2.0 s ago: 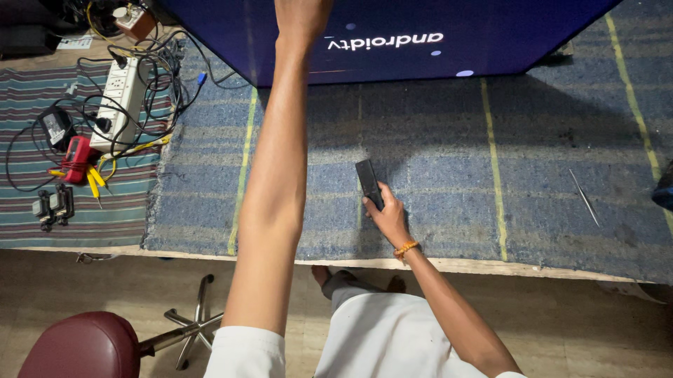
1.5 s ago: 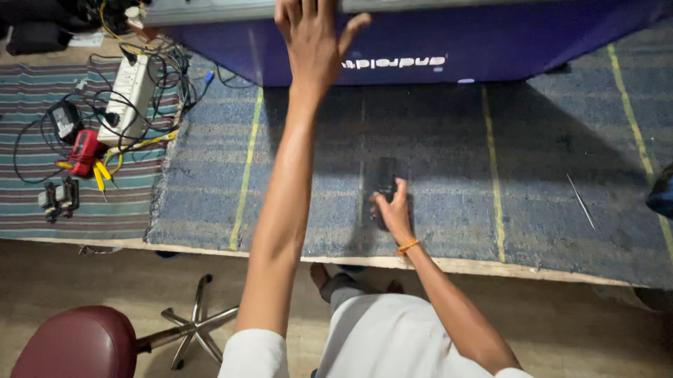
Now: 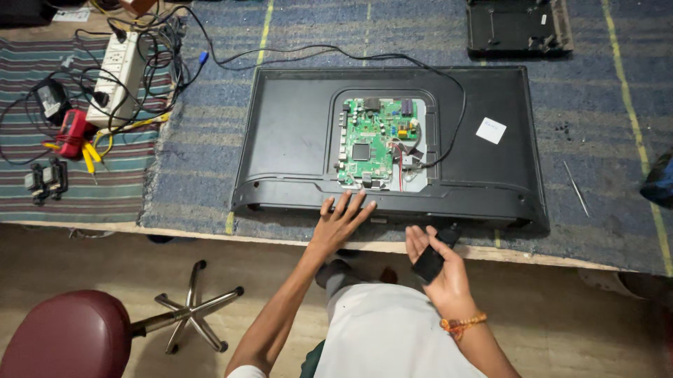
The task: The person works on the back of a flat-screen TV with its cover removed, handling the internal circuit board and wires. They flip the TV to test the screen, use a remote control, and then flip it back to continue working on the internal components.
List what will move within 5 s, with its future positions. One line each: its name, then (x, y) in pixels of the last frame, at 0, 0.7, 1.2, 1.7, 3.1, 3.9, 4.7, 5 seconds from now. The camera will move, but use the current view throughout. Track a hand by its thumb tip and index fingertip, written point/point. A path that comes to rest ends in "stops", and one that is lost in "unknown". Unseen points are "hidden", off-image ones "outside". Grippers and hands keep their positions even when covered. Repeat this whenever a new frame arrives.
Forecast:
black flat-screen TV: (389, 147) (351, 217) stops
black remote control: (435, 255) (474, 200) (443, 156) (444, 166) (392, 211) stops
left hand: (352, 218)/(372, 203) (345, 228)/(367, 215) (344, 275)/(388, 275) outside (349, 240)/(359, 198) (360, 237)/(359, 232) (369, 228)/(366, 226) (368, 227)/(365, 226)
right hand: (434, 238)/(431, 227) (468, 190)/(470, 177) (436, 162)/(448, 139) (430, 172)/(436, 158) (379, 247)/(376, 202) (419, 221)/(397, 192) (390, 255)/(379, 213) (389, 253)/(374, 211)

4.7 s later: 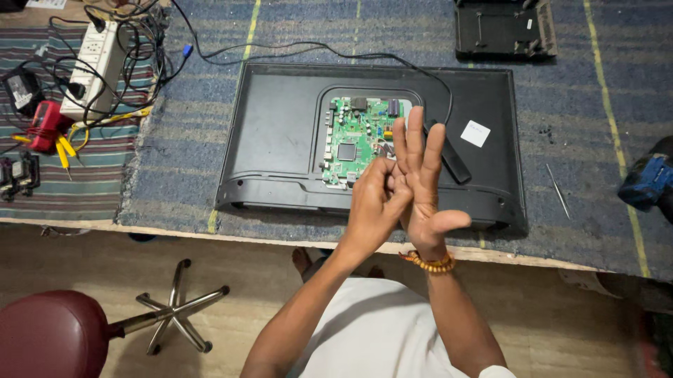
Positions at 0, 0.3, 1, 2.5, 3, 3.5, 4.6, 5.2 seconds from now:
left hand: (406, 182)/(398, 179) (402, 181)/(395, 180) (425, 240)/(412, 214) (455, 251)/(447, 241) (437, 231)/(430, 225) (444, 245)/(436, 229) (428, 231)/(423, 222) (423, 224)/(415, 218)
right hand: (472, 225)/(440, 132) (470, 221)/(427, 131) (536, 227)/(484, 149) (539, 269)/(489, 171) (520, 246)/(468, 159) (525, 245)/(485, 165) (507, 244)/(476, 167) (491, 235)/(454, 163)

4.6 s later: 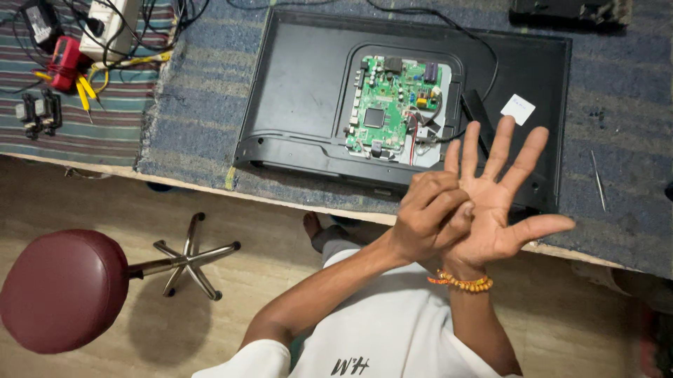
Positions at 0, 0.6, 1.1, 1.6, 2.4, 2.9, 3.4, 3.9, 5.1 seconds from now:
left hand: (469, 209)/(464, 198) (462, 200)/(453, 193) (466, 225)/(454, 205) (472, 230)/(466, 214) (422, 196)/(417, 184) (413, 196)/(409, 176) (422, 207)/(427, 185) (421, 202)/(411, 197) (420, 197)/(426, 178)
right hand: (561, 233)/(538, 137) (541, 221)/(510, 132) (542, 226)/(503, 134) (556, 222)/(516, 148) (446, 219)/(431, 142) (418, 223)/(389, 164) (422, 240)/(395, 175) (421, 233)/(403, 173) (444, 205)/(438, 137)

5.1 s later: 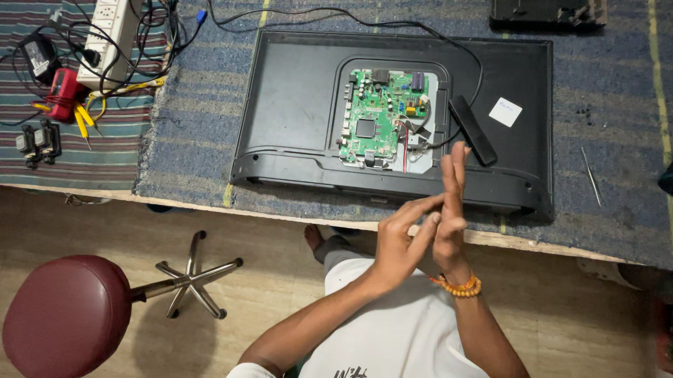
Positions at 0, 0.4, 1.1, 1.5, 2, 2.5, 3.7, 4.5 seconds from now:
left hand: (433, 216)/(437, 196) (421, 202)/(417, 188) (415, 203)/(402, 198) (402, 190)/(396, 181) (421, 196)/(422, 194) (413, 192)/(414, 197) (416, 206)/(415, 203) (410, 206)/(410, 216)
right hand: (461, 226)/(448, 155) (435, 233)/(416, 159) (427, 228)/(413, 163) (426, 221)/(417, 160) (429, 219)/(413, 155) (428, 226)/(409, 157) (446, 225)/(416, 157) (508, 197)/(458, 157)

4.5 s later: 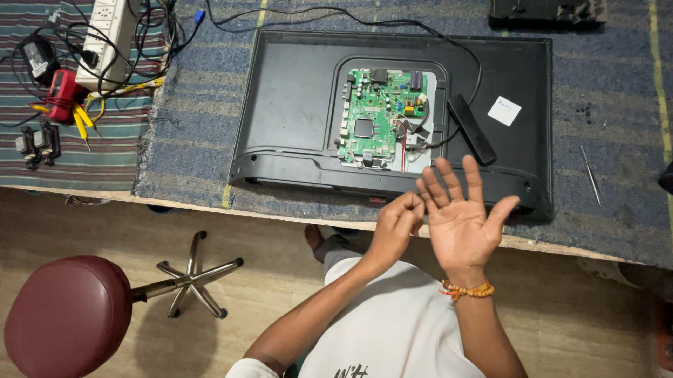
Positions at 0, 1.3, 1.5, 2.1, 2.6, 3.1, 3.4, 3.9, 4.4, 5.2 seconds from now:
left hand: (417, 209)/(416, 219) (432, 213)/(429, 203) (436, 223)/(435, 210) (442, 217)/(450, 197) (443, 215)/(447, 197) (445, 215)/(446, 200) (449, 221)/(444, 207) (447, 228)/(435, 214) (441, 237)/(431, 214) (445, 209)/(434, 207)
right hand: (519, 199)/(467, 158) (484, 222)/(452, 148) (508, 214)/(458, 150) (543, 205)/(499, 131) (529, 209)/(490, 135) (523, 202)/(484, 133) (526, 199)/(475, 137) (517, 215)/(456, 144) (509, 214)/(446, 145) (512, 189)/(456, 139)

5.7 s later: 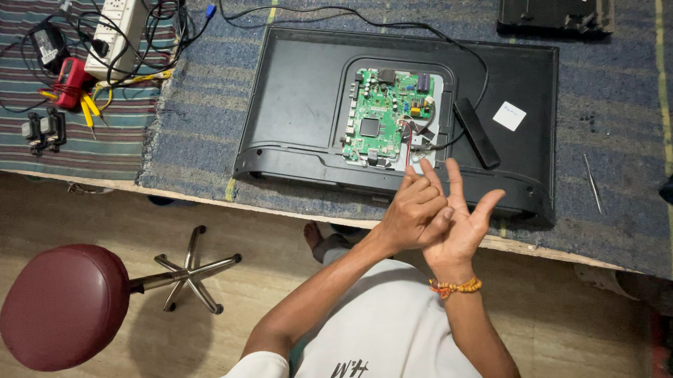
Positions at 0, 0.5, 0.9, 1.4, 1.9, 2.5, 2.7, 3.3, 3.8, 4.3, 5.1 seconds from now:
left hand: (450, 209)/(438, 212) (456, 216)/(444, 210) (444, 210)/(441, 199) (426, 216)/(431, 191) (431, 213)/(435, 184) (429, 206)/(422, 197) (431, 217)/(438, 208) (431, 222)/(433, 205) (430, 225)/(427, 207) (427, 216)/(427, 191) (430, 208)/(429, 205)
right hand: (504, 195)/(445, 159) (498, 191)/(442, 160) (490, 217)/(470, 151) (419, 242)/(402, 173) (432, 244)/(411, 169) (435, 245)/(416, 173) (426, 244)/(414, 173) (418, 250)/(404, 178) (435, 279)/(404, 193) (431, 264)/(402, 179) (492, 245)/(449, 166)

